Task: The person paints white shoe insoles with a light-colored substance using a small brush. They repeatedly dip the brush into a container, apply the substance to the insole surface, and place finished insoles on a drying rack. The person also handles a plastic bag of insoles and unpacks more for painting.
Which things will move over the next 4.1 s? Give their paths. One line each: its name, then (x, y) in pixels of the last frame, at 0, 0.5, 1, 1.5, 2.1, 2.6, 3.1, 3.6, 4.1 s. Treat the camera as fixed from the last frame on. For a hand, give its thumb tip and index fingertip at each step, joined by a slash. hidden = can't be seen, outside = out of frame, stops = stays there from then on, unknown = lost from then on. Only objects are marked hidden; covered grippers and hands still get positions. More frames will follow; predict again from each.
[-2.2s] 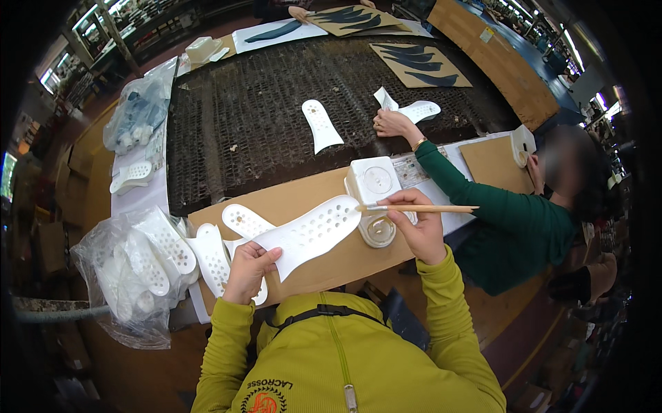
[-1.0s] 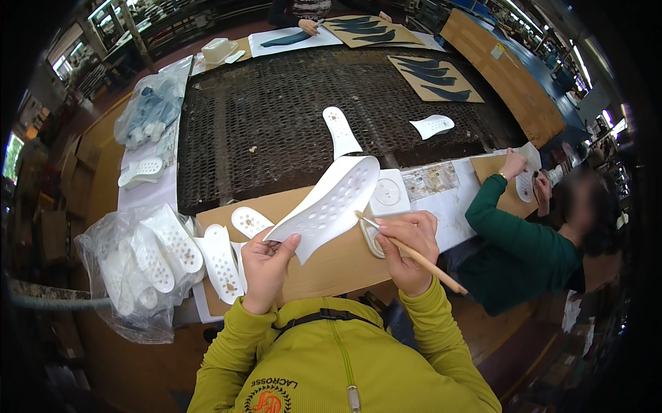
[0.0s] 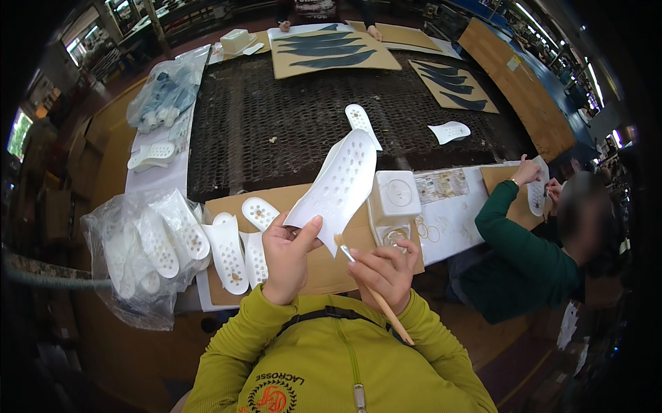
wooden-handled brush: (374, 290) (381, 297) (420, 249) (421, 203) (400, 213) (430, 218) (443, 232) (428, 244) (433, 237)
white perforated wedge insole: (336, 189) (327, 190) (318, 210) (350, 277) (358, 289) (342, 276) (312, 248) (308, 233) (307, 233)
left hand: (317, 217)/(314, 208) (310, 213)/(309, 201) (277, 224)/(279, 216) (320, 281)/(335, 278) (324, 296)/(339, 295) (298, 282)/(312, 284) (274, 261)/(283, 260) (277, 251)/(288, 247) (277, 253)/(290, 250)
right hand: (357, 271)/(352, 265) (359, 281)/(358, 270) (403, 248)/(407, 244) (409, 218)/(403, 207) (371, 239)/(364, 223) (408, 245)/(399, 227) (406, 237)/(408, 229) (405, 242)/(407, 239) (407, 237)/(409, 230)

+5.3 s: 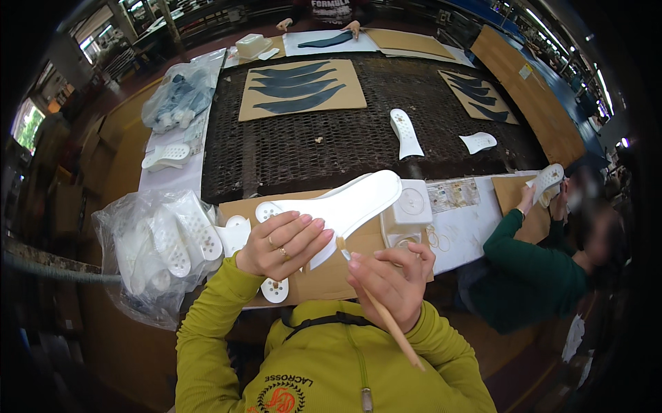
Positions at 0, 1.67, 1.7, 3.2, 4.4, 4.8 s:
wooden-handled brush: (380, 305) (415, 267) (412, 270) (471, 269) (404, 278) (437, 286)
white perforated wedge insole: (339, 210) (318, 183) (319, 183) (331, 229) (344, 199) (313, 158)
left hand: (312, 235)/(330, 231) (304, 217)/(312, 209) (304, 218)/(312, 211) (285, 230)/(289, 222) (306, 211)/(306, 210) (305, 172)/(305, 171)
right hand: (356, 279)/(350, 265) (378, 267)/(382, 252) (374, 265)/(379, 249) (452, 259)/(453, 245) (365, 281)/(365, 249) (397, 284)/(402, 261)

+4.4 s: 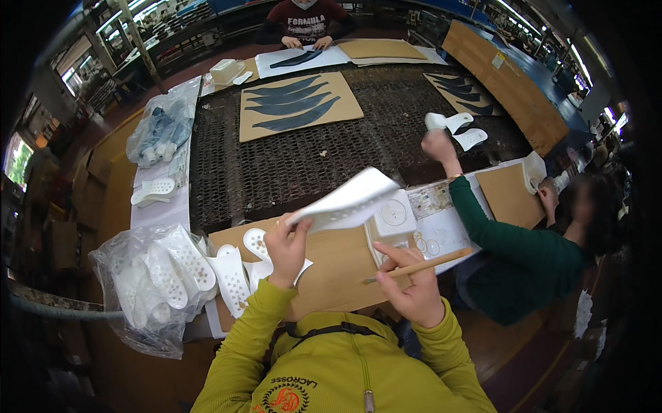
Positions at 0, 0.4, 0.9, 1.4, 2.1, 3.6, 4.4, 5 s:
wooden-handled brush: (417, 267) (447, 270) (443, 263) (432, 252) (427, 253) (394, 221) (412, 245) (399, 253)
white perforated wedge insole: (346, 203) (302, 171) (304, 177) stops
white perforated wedge insole: (267, 251) (267, 251) (279, 256) (315, 247) (325, 253) (351, 290) (318, 266) (319, 265)
left hand: (308, 221)/(308, 220) (296, 186)/(296, 185) (298, 247)/(271, 232) (332, 266)/(305, 239) (307, 269)/(305, 256) (339, 279)/(343, 276) (285, 253)/(294, 252) (285, 253)/(293, 251)
right hand: (380, 277)/(377, 245) (409, 276)/(411, 253) (421, 263)/(423, 261) (413, 254)/(414, 250) (408, 258)/(411, 256) (362, 238)/(362, 231) (384, 258)/(381, 253) (368, 261)/(364, 256)

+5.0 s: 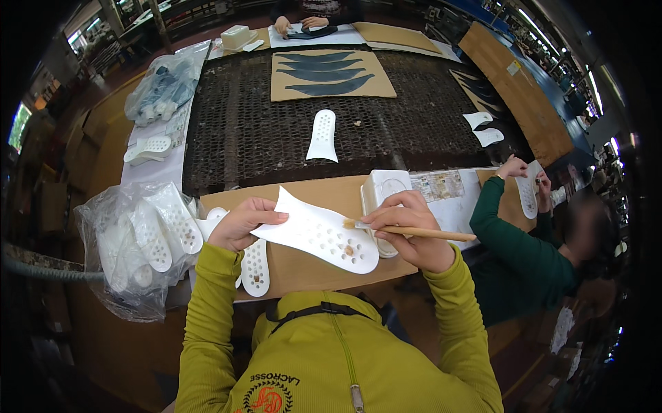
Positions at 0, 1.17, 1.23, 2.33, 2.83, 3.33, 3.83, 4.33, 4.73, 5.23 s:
wooden-handled brush: (410, 230) (404, 246) (407, 243) (364, 260) (361, 265) (349, 277) (373, 250) (396, 248) (394, 241) (362, 210)
white perforated wedge insole: (319, 232) (295, 236) (297, 237) (311, 207) (314, 199) (314, 189) (315, 194) (297, 188) (274, 219) (312, 276)
left hand: (282, 216)/(291, 215) (269, 241)/(272, 234) (270, 240)/(274, 232) (285, 228)/(285, 216) (292, 219)/(295, 209) (292, 214)/(293, 204) (292, 218)/(298, 206) (272, 213)/(272, 205) (241, 227)/(243, 219) (277, 284)/(291, 281)
right hand: (376, 235)/(372, 228) (387, 250)/(386, 247) (388, 247)/(386, 241) (345, 240)/(348, 234) (339, 247)/(337, 237) (325, 265)/(320, 255) (338, 238)/(343, 229) (357, 254)/(360, 248) (378, 242)/(380, 242) (344, 236)/(341, 227)

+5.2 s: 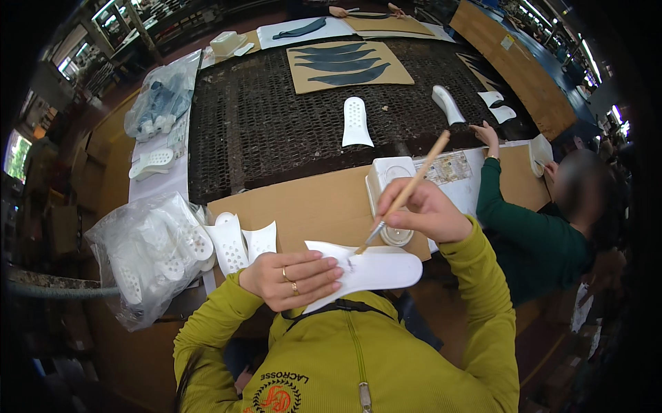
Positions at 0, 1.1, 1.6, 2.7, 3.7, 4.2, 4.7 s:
wooden-handled brush: (403, 193) (428, 204) (442, 215) (422, 214) (391, 259) (334, 285) (335, 293)
white perforated wedge insole: (357, 271) (343, 270) (333, 260) (303, 251) (282, 216) (282, 202) (279, 199)
left hand: (319, 283)/(335, 279) (307, 283)/(322, 280) (291, 276)/(307, 274) (267, 267)/(282, 266) (254, 246)/(267, 241) (261, 231)/(272, 226) (265, 222)/(275, 215)
right hand: (388, 223)/(383, 214) (393, 238)/(389, 230) (404, 240)/(400, 233) (399, 230)/(401, 208) (357, 235)/(357, 225) (309, 260)/(299, 249) (299, 278)/(287, 271)

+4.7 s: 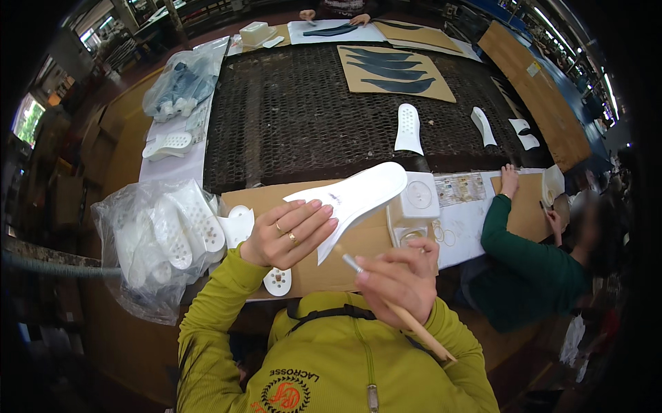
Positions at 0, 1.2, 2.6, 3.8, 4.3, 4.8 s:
wooden-handled brush: (395, 305) (389, 305) (404, 249) (440, 254) (432, 241) (422, 233)
white perforated wedge insole: (349, 201) (370, 194) (353, 182) (315, 132) stops
white perforated wedge insole: (275, 271) (275, 271) (275, 271) (279, 252) (311, 228) (307, 236)
left hand: (318, 225)/(333, 219) (326, 220)/(333, 209) (328, 215)/(339, 216) (295, 271)/(295, 245) (322, 237)/(307, 197) (292, 230)/(291, 219)
right hand: (356, 287)/(349, 279) (353, 283)/(353, 276) (367, 247)/(370, 238) (423, 251)/(425, 249) (411, 244)/(415, 242) (410, 235)/(406, 235)

